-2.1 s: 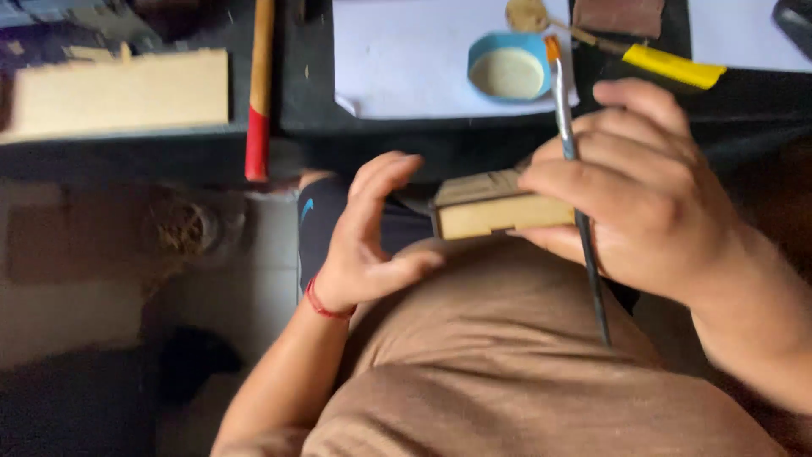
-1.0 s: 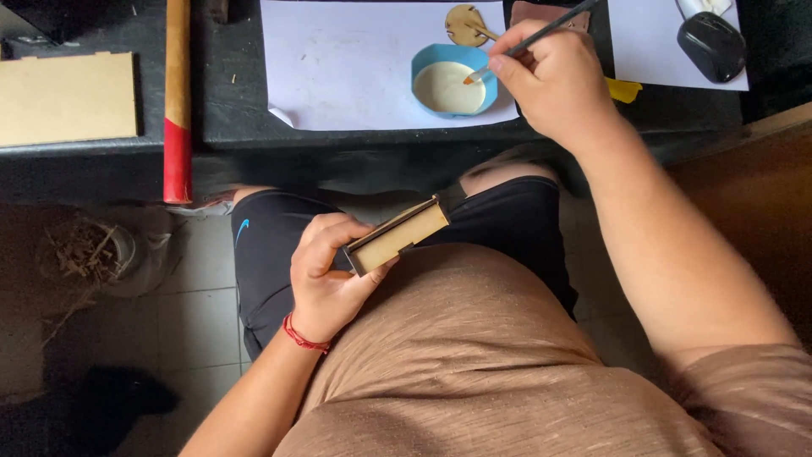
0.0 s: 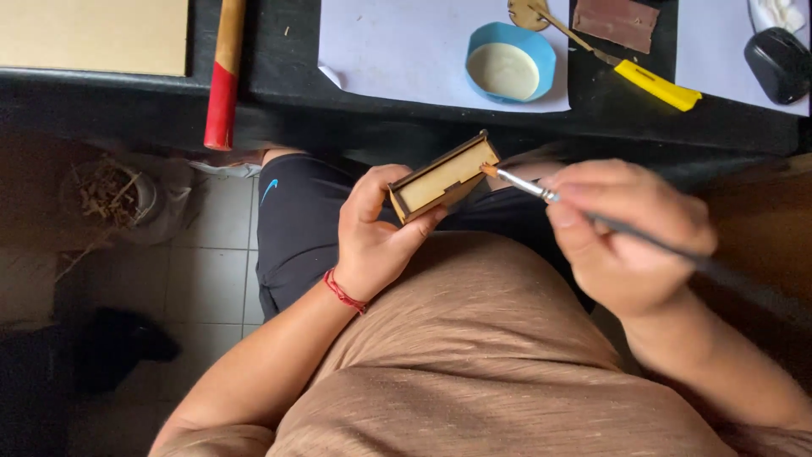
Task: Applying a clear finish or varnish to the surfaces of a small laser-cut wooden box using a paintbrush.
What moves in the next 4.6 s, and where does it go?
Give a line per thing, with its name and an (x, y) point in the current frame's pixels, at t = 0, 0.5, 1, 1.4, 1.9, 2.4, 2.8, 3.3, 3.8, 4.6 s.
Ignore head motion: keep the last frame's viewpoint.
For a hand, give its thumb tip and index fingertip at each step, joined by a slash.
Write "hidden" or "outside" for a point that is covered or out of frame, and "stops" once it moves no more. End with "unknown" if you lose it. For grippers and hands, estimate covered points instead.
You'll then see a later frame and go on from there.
black-handled paintbrush: (628, 231) (602, 270) (594, 293) (612, 232) (596, 266) (588, 276) (628, 234) (646, 210) (592, 249) (570, 306)
left hand: (440, 207)/(413, 182) (429, 215)/(418, 187) (425, 214)/(421, 192) (417, 219)/(422, 192) (418, 215)/(420, 190) (416, 218)/(417, 186) (417, 218)/(417, 191) (412, 219)/(418, 190) (423, 214)/(417, 189) (436, 215)/(423, 191)
right hand: (558, 191)/(564, 189) (518, 206)/(518, 207) (487, 236)/(485, 236) (510, 208)/(514, 214) (491, 228)/(493, 230) (525, 209)/(525, 206) (541, 189)/(543, 193) (553, 184)/(554, 194) (531, 184)/(533, 187) (514, 263)/(487, 249)

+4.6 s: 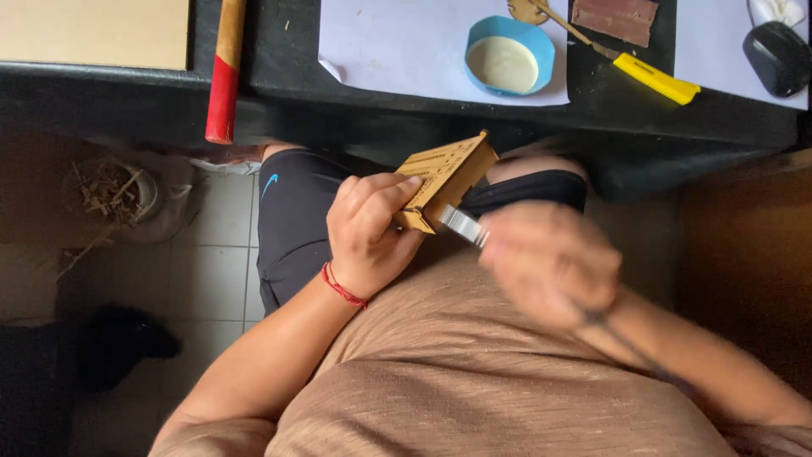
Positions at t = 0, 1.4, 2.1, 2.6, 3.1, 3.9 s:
small laser-cut wooden box: (444, 180) (440, 182) (446, 181) (431, 189) (435, 209) (392, 188)
black-handled paintbrush: (565, 298) (616, 237) (544, 305) (686, 252) (663, 283) (617, 50)
left hand: (433, 211)/(420, 186) (433, 210)/(417, 187) (436, 211)/(422, 189) (434, 222)/(409, 178) (430, 221)/(416, 186) (368, 202)/(387, 154)
right hand: (510, 255)/(483, 243) (539, 185)/(541, 204) (488, 246)/(480, 248) (641, 224)/(641, 219) (604, 247)/(613, 235) (552, 62)/(549, 54)

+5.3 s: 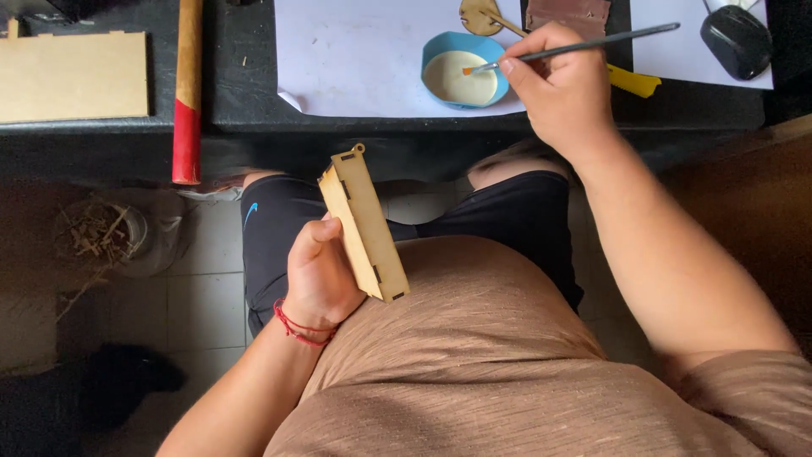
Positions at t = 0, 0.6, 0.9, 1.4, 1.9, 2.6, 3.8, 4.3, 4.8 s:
small laser-cut wooden box: (364, 225) (367, 227) (388, 223) (393, 217) (387, 208) (393, 214) (399, 238) (405, 237) (409, 233)
black-handled paintbrush: (570, 48) (589, 32) (567, 98) (512, 227) (498, 352) (521, 243) (545, 321) (545, 255) (534, 343)
left hand: (338, 225)/(365, 204) (329, 204)/(374, 186) (347, 195)/(401, 184) (349, 190)/(401, 183) (342, 185)/(399, 182) (350, 187)/(408, 180) (357, 197)/(426, 184) (364, 197)/(427, 186) (366, 195)/(430, 187)
right hand: (505, 58)/(506, 58) (545, 37)/(554, 40) (527, 99)/(537, 102) (443, 218)/(455, 208) (434, 313)/(437, 300) (439, 246)/(448, 243) (482, 311)/(481, 293) (487, 260)/(498, 241) (472, 349)/(470, 327)

